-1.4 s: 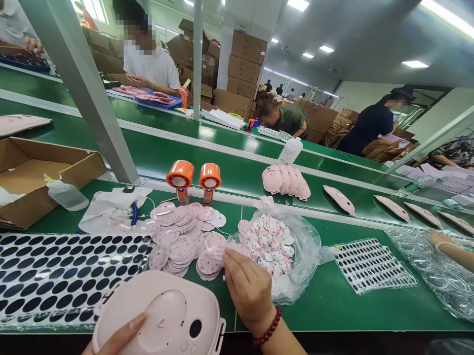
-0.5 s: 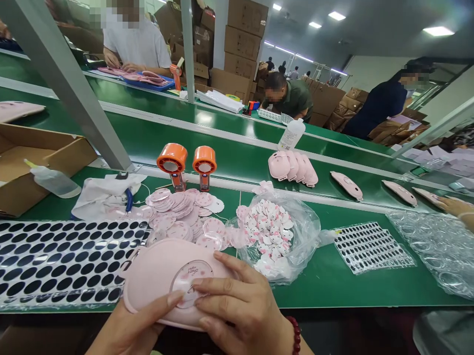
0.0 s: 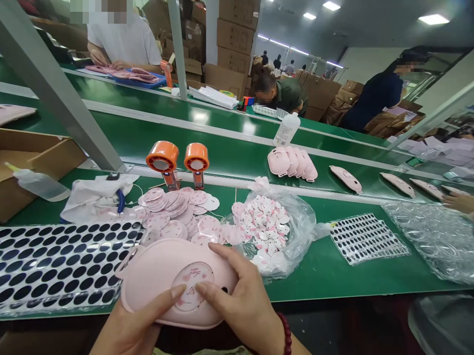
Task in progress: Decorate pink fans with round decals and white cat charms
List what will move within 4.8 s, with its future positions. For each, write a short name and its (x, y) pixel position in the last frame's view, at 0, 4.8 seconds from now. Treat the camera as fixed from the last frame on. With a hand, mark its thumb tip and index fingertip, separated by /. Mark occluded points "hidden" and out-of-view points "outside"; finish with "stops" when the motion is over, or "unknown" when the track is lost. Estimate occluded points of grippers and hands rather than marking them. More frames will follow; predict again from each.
pink plastic fan shell: (180, 283) (184, 271)
round pink patterned decal: (193, 286) (198, 272)
left hand: (174, 274)/(176, 245) (199, 278)/(183, 264)
right hand: (197, 288)/(206, 248) (219, 264)/(216, 259)

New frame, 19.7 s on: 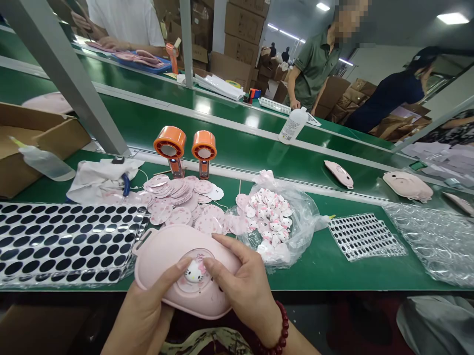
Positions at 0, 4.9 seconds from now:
pink plastic fan shell: (189, 270) (300, 156)
right hand: (203, 262)/(209, 235) (180, 258)/(178, 242)

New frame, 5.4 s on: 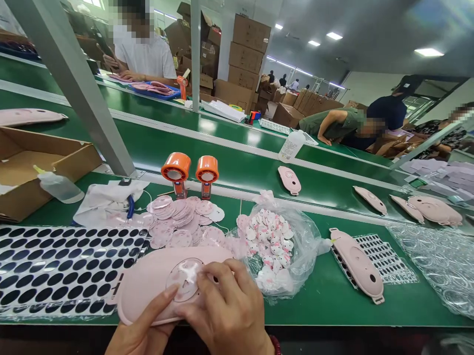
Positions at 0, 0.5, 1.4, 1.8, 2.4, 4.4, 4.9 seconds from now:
pink plastic fan shell: (174, 284) (180, 284) hidden hidden (185, 280) hidden hidden
round pink patterned decal: (187, 280) (193, 284) hidden hidden (201, 288) hidden hidden
clear glue bottle with yellow tip: (322, 247) (322, 247) (322, 247) (318, 233) (289, 318) (325, 250) (325, 250)
left hand: (181, 297)/(166, 276) (191, 294)/(164, 255) unknown
right hand: (180, 299)/(197, 279) (203, 296)/(203, 278) (293, 270)/(302, 255) (316, 237)/(320, 231) (269, 282)/(274, 251) (318, 256)/(332, 244) (251, 249)/(259, 245)

